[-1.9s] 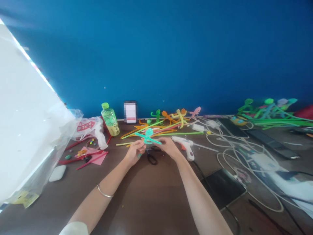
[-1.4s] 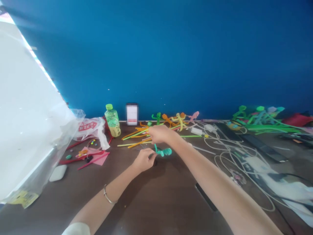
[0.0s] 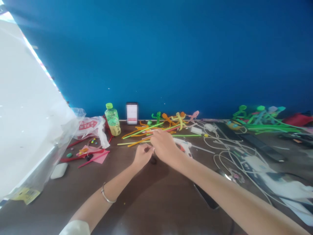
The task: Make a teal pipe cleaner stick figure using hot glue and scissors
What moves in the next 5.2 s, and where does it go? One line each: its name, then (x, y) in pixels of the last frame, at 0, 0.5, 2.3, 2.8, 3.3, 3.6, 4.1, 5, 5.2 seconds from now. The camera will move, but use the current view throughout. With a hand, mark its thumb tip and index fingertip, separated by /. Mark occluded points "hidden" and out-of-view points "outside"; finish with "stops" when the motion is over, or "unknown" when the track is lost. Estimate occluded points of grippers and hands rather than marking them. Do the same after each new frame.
teal pipe cleaner stick figure: (153, 138) (153, 137) hidden (149, 136) (150, 134) (153, 137) (154, 140) (140, 131) (142, 132)
left hand: (154, 150)/(154, 153) (152, 143)/(152, 146) (152, 151)/(154, 153) (149, 144)/(147, 145) (149, 140)/(149, 143) (150, 142)/(149, 146) (150, 147)/(149, 147) (145, 139)/(145, 136) (145, 140)/(146, 137)
right hand: (157, 146)/(154, 146) (165, 145)/(165, 148) (159, 144)/(157, 145) (147, 147)/(136, 146) (153, 139)/(152, 139) (153, 139)/(152, 142) (153, 145)/(149, 143) (147, 142)/(145, 140) (148, 142)/(147, 140)

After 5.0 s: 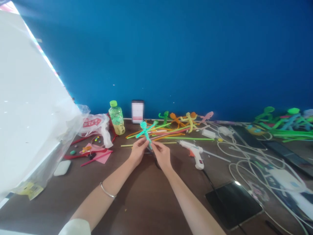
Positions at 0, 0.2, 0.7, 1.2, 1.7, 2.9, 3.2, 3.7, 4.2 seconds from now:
teal pipe cleaner stick figure: (145, 132) (147, 133) (151, 135) (149, 137) (148, 136) (150, 138) stops
left hand: (149, 142)/(150, 138) (150, 142)/(151, 138) (153, 145)/(154, 141) (150, 141)/(151, 142) (151, 141)/(149, 145) (152, 144)/(152, 144) (153, 146)/(153, 147) (152, 145)/(153, 145) (153, 145)/(152, 143)
right hand: (151, 145)/(150, 142) (154, 145)/(152, 143) (154, 146)/(154, 144) (157, 146)/(154, 146) (159, 149)/(150, 146) (156, 146)/(155, 146) (158, 145)/(156, 145) (156, 149)/(153, 149) (161, 144)/(158, 150)

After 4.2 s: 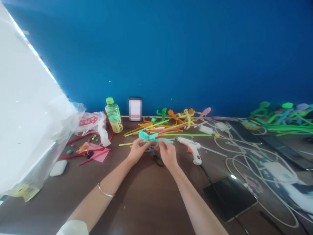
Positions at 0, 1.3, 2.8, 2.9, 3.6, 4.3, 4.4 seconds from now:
teal pipe cleaner stick figure: (148, 137) (157, 135) (157, 140) (151, 142) (144, 138) (151, 136) (146, 136)
left hand: (151, 142)/(150, 140) (147, 141)/(145, 134) (152, 149)/(155, 148) (148, 143)/(158, 150) (150, 143)/(150, 138) (150, 142)/(155, 141) (148, 140)/(153, 138)
right hand: (159, 140)/(156, 147) (163, 138)/(160, 144) (168, 139)/(164, 142) (160, 145)/(155, 143) (159, 143)/(156, 145) (165, 142)/(160, 136) (161, 145)/(154, 139)

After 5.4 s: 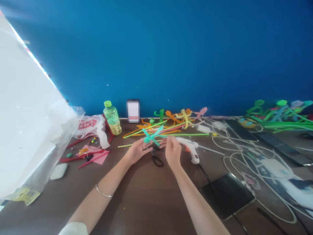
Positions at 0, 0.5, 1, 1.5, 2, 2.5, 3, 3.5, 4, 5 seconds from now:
teal pipe cleaner stick figure: (152, 138) (140, 140) (138, 139) (138, 138) (135, 138) (136, 138) (139, 140) (136, 139) stops
left hand: (143, 139)/(149, 139) (144, 141)/(146, 139) (145, 142)/(145, 138) (147, 142)/(145, 138) (144, 140)/(142, 139) (145, 141)/(144, 140) (149, 145)/(147, 142) (145, 141)/(143, 139) stops
right hand: (166, 138)/(163, 140) (156, 147)/(150, 143) (155, 148)/(149, 145) (153, 148)/(152, 147) (155, 150)/(148, 145) (152, 150)/(147, 148) (155, 142)/(156, 141) (153, 144)/(152, 142) (153, 143)/(153, 147) (152, 149)/(148, 145)

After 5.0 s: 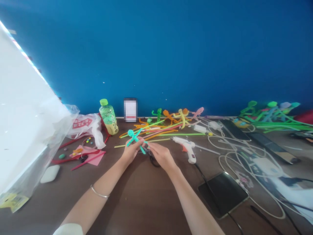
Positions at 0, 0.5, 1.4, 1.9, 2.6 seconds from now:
left hand: (143, 140)/(142, 138) (144, 142)/(142, 139) (145, 143)/(143, 138) (147, 145)/(144, 144) (146, 145)/(143, 145)
right hand: (150, 149)/(146, 144) (152, 143)/(153, 144) (151, 143)/(150, 144) (150, 144)/(150, 146) (148, 144)/(148, 152)

